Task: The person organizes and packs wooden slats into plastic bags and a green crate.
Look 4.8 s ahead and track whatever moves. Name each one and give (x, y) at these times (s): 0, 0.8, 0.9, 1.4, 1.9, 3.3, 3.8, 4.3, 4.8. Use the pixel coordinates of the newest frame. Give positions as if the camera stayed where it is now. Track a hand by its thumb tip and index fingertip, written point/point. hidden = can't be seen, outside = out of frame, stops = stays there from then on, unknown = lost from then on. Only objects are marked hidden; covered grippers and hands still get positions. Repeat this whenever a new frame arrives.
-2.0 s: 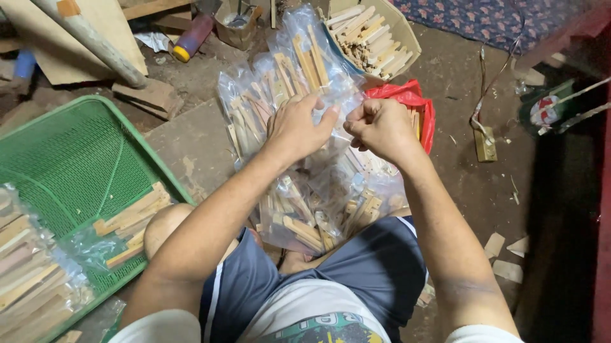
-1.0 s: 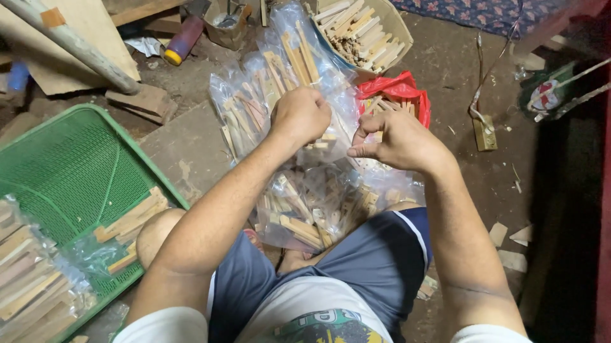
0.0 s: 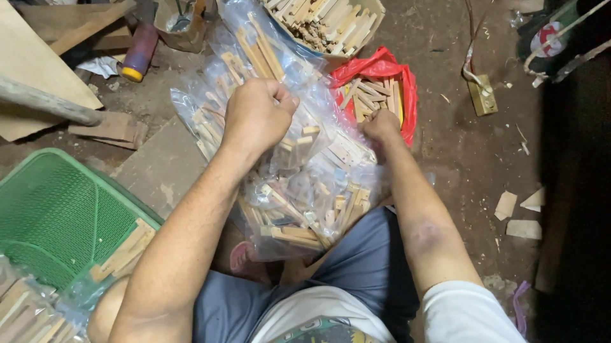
clear plastic bag of wooden slats: (296, 138) (295, 136) (292, 133) (293, 133) (286, 144) (291, 129) (290, 133) (295, 132) (313, 105)
yellowish wooden slat with rounded ends: hidden hidden hidden hidden hidden (376, 71) (309, 104) hidden hidden
left hand: (290, 105)/(291, 110) (289, 96)/(291, 102) (291, 95)/(293, 101) (294, 93)/(294, 105) (291, 94)/(293, 105) (294, 90)/(297, 93) (292, 92)/(296, 95) (295, 92)/(299, 96) (305, 164)/(280, 118)
right hand: (360, 129)/(366, 128) (368, 128)/(370, 129) (375, 117)/(378, 119) (408, 67)/(407, 61) (298, 127)/(295, 119) (391, 71)/(397, 65) (307, 111)/(310, 100) (305, 159)/(312, 111) (298, 93)/(309, 88)

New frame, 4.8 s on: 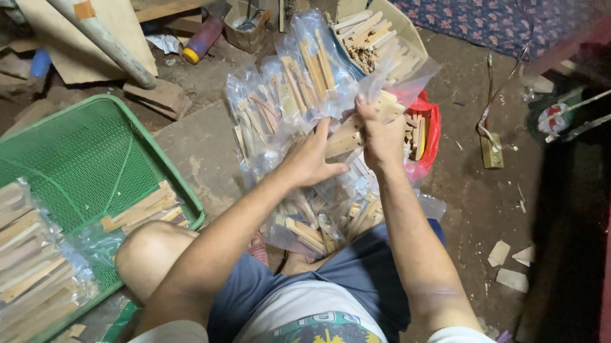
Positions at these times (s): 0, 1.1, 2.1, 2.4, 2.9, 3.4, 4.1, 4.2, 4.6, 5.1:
clear plastic bag of wooden slats: (368, 119) (330, 137) (345, 138) (347, 131) (365, 77) (381, 53) (369, 68) (379, 57) (380, 59) (376, 55)
left hand: (346, 170)/(333, 123) (322, 119)/(322, 118) (341, 112)/(338, 117) (346, 99)/(342, 107) (366, 42)/(366, 53) (377, 30)/(375, 41) (377, 33)/(377, 41) (374, 33)/(373, 41) stops
right hand: (358, 105)/(367, 103) (356, 115)/(353, 118) (361, 151)/(370, 148) (430, 75)/(430, 76) (400, 78)/(402, 82) (421, 64)/(423, 65) (390, 44)/(385, 37) (412, 30)/(410, 24) (405, 81)/(406, 79) (405, 70)/(408, 72)

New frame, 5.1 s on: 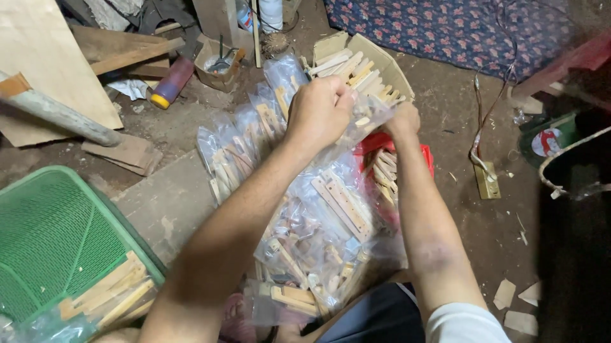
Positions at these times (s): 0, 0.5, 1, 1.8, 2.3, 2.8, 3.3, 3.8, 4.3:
clear plastic bag of wooden slats: (355, 124) (356, 163) (320, 238) (289, 237) (278, 226) (241, 224) (125, 304) (93, 309) (82, 287)
left hand: (349, 99)/(351, 104) (364, 120)/(366, 134) (331, 200)/(336, 199) (255, 212)/(265, 194) (270, 233)/(288, 242) (261, 274)/(243, 254) outside/(43, 322) (28, 336)/(30, 335) (10, 321)/(17, 313)
right hand: (389, 110)/(392, 111) (453, 163)/(458, 140) (333, 221)/(336, 220) (304, 232)/(307, 214) (276, 282)/(280, 211) (279, 219)/(261, 207) (184, 262)/(195, 249) (107, 283)/(131, 257) (120, 236)/(124, 234)

